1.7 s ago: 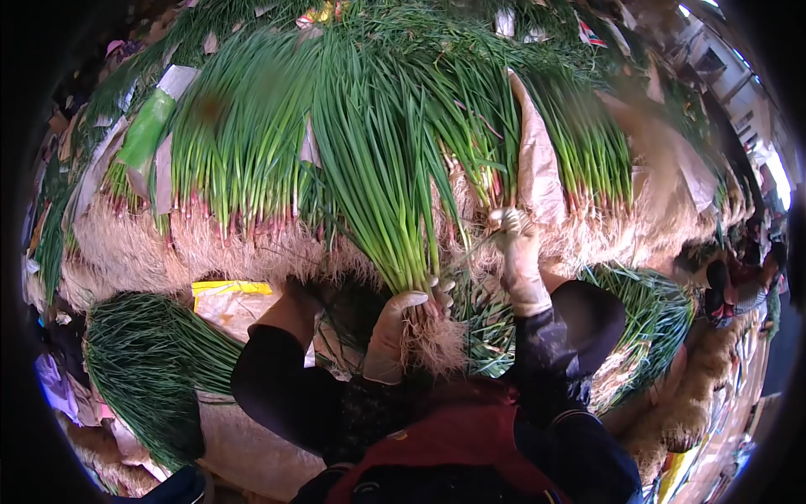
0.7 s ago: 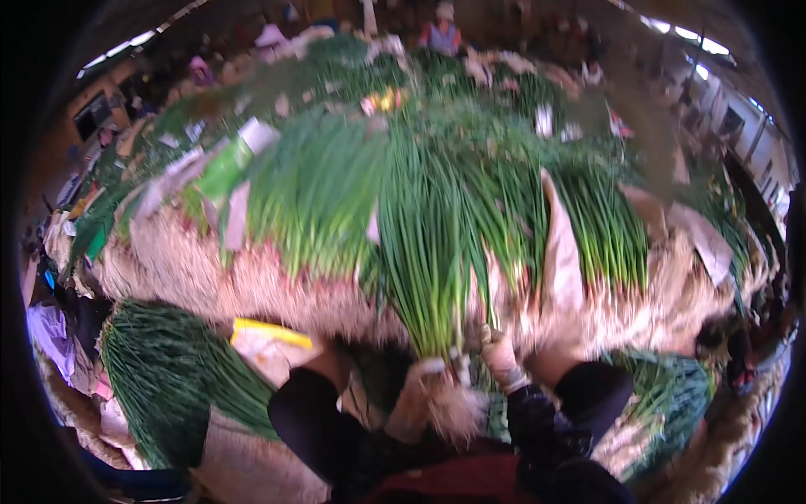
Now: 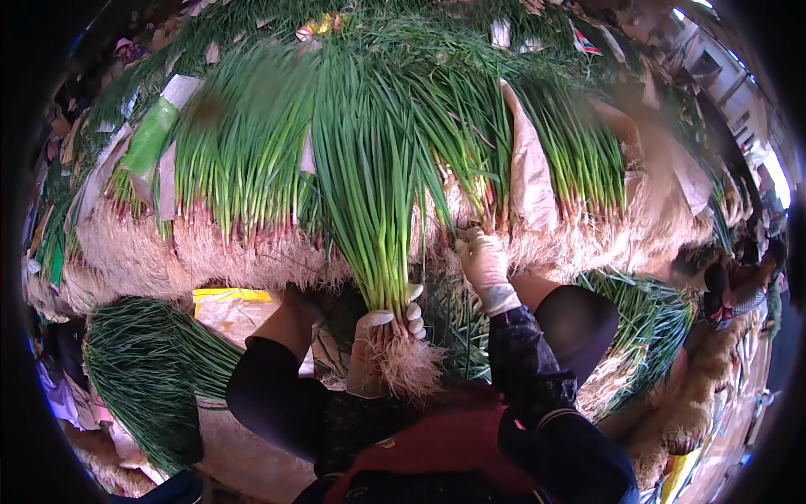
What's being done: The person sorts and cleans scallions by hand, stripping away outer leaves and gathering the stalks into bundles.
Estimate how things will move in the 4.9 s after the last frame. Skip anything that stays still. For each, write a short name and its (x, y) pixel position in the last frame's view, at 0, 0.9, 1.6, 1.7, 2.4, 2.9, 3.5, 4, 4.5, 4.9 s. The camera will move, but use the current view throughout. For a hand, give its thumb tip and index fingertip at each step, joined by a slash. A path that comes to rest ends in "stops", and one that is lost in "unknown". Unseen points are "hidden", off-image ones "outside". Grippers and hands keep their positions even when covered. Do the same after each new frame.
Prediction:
bunch of scallions: (374, 227) (370, 223) (373, 217) (374, 222) (367, 222) (366, 211) (379, 216) (379, 220) (352, 213) (376, 207)
left hand: (390, 313)/(419, 294) (397, 309)/(415, 295) (401, 306)/(417, 294) (401, 313)/(417, 304) (384, 308)/(403, 286) (394, 301)/(411, 282) (413, 297)/(421, 294) (415, 305)/(428, 301) (377, 298)/(398, 273) (410, 301)/(425, 297)
right hand: (464, 240)/(468, 240) (445, 252)/(447, 250) (424, 305)/(431, 300) (429, 267)/(419, 276) (517, 267)/(523, 260) (447, 253)/(457, 258) (420, 277)/(427, 270) (422, 259)/(424, 260) (451, 267)/(464, 264) (426, 257)/(424, 250)

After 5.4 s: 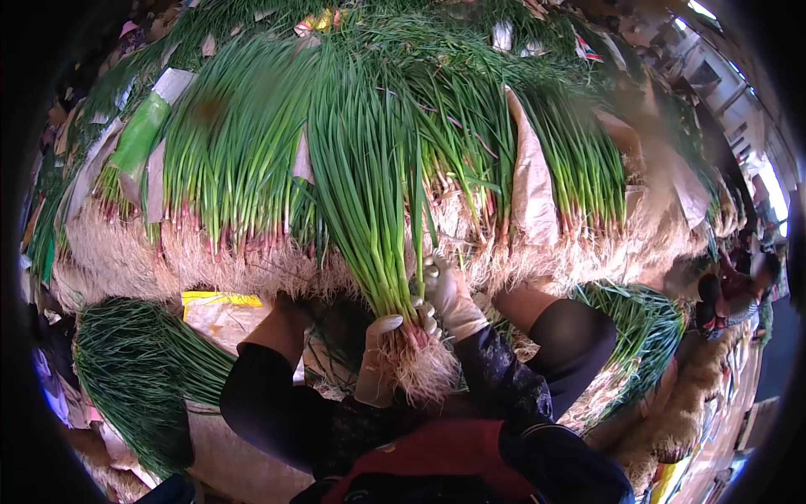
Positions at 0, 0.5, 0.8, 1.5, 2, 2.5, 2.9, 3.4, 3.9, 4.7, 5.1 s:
thin scallion stalk: hidden hidden hidden hidden hidden hidden hidden hidden (457, 207) (656, 243) hidden
left hand: (397, 315)/(423, 302) (404, 313)/(427, 292) (419, 318)/(432, 319) (386, 319)/(413, 288) (408, 309)/(430, 313) (394, 318)/(418, 298) (394, 315)/(415, 295) (385, 318)/(407, 293) (400, 309)/(419, 286) (389, 327)/(414, 304) (385, 322)/(415, 298)
right hand: (434, 258)/(422, 262) (455, 211)/(462, 214) (426, 276)/(428, 271) (479, 212)/(491, 208) (421, 278)/(414, 273) (466, 271)/(469, 265) (474, 224)/(472, 219) (460, 348)/(465, 344) (461, 235)/(454, 227) (650, 281)/(647, 273) (483, 229)/(483, 223)

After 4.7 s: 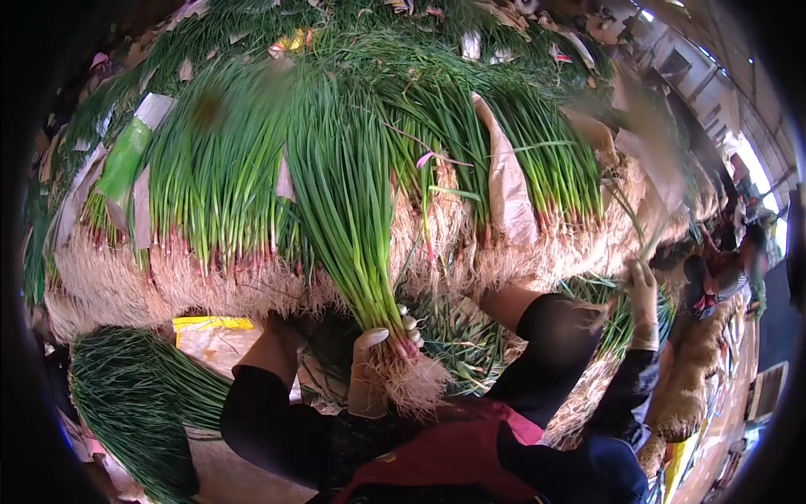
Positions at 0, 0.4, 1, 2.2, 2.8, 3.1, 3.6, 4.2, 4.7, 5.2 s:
bunch of scallions: (350, 242) (353, 236) (362, 237) (336, 247) (344, 247) (341, 246) (322, 252) (322, 248) (322, 245) (327, 243)
small clump of scallions: hidden hidden hidden (405, 174) (405, 174) (405, 174) (405, 174) (423, 155) (405, 194) (405, 194)
left hand: (380, 333)/(402, 310) (377, 328)/(403, 303) (399, 332)/(416, 318) (392, 323)/(402, 316) (395, 327)/(406, 317) (375, 335)/(396, 303) (366, 345)/(386, 308) unknown
right hand: (631, 267)/(628, 259) (463, 232)/(462, 227) (400, 281)/(403, 274) (401, 296)/(400, 286) (399, 283)/(395, 280) (424, 323)/(421, 322) (586, 276)/(591, 273) (430, 193)/(425, 185) (453, 231)/(447, 228) (418, 187)/(416, 188)

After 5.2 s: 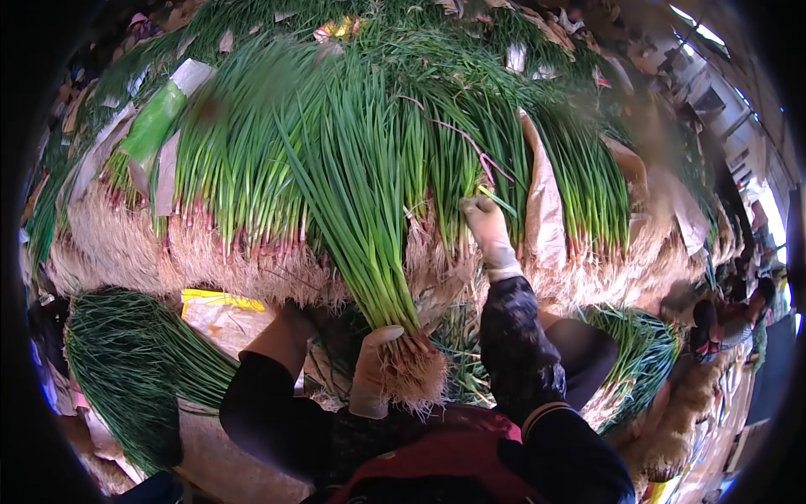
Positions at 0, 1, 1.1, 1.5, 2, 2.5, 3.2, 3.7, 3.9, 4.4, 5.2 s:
bunch of scallions: (364, 242) (378, 256) (379, 256) (361, 260) (370, 248) (380, 251) (371, 251) (384, 251) (399, 254) (405, 272) (396, 247)
left hand: (398, 330)/(423, 314) (392, 338)/(425, 320) (393, 340)/(424, 322) (367, 350)/(403, 318) (403, 331)/(424, 324) (389, 333)/(421, 316) (392, 337)/(410, 328) (433, 343)/(444, 345) (446, 352)/(455, 353) (446, 354)/(461, 354) (425, 339)/(446, 322)
right hand: (461, 198)/(458, 198) (442, 297)/(435, 293) (427, 305)/(418, 309) (487, 322)/(494, 322) (428, 306)/(428, 297) (417, 284)/(414, 289) (463, 225)/(457, 220) (445, 280)/(438, 281) (444, 302)/(448, 297) (457, 278)/(447, 282) (477, 209)/(470, 213)

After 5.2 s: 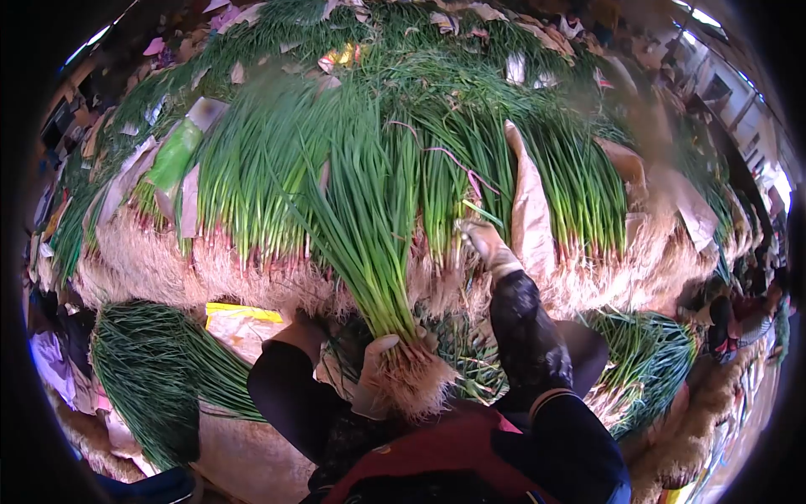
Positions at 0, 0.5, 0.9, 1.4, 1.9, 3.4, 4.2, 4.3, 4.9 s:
bunch of scallions: (370, 258) (385, 264) (391, 271) (390, 265) (354, 263) (375, 263) (360, 266) (371, 268) (384, 268)
left hand: (396, 335)/(417, 322) (412, 339)/(433, 337) (396, 345)/(430, 326) (394, 349)/(425, 330) (370, 354)/(408, 325) (406, 334)/(427, 333) (366, 341)/(410, 312) (382, 341)/(420, 315) (413, 340)/(430, 348)
right hand: (460, 222)/(456, 227) (424, 302)/(427, 298) (426, 301)/(420, 292) (438, 296)/(432, 305) (450, 317)/(455, 324) (433, 310)/(428, 306) (464, 273)/(472, 274) (458, 265)/(467, 263) (436, 304)/(431, 304)

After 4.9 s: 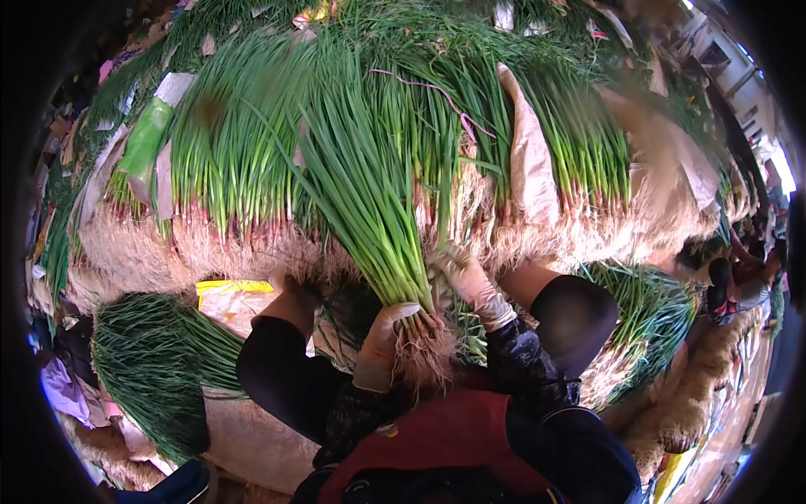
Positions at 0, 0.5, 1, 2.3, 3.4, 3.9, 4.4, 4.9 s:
bunch of scallions: (374, 224) (377, 227) (373, 232) outside (179, 490) (239, 401) (209, 393) (209, 393)
left hand: (411, 303)/(431, 311) (403, 302)/(429, 292) (386, 306)/(420, 287) unknown
right hand: (434, 260)/(429, 260) (467, 241)/(460, 248) (431, 330)/(428, 313) (638, 176)/(641, 122) (450, 336)/(452, 332) (432, 353)/(441, 349) (458, 215)/(468, 216) (422, 275)/(426, 268)

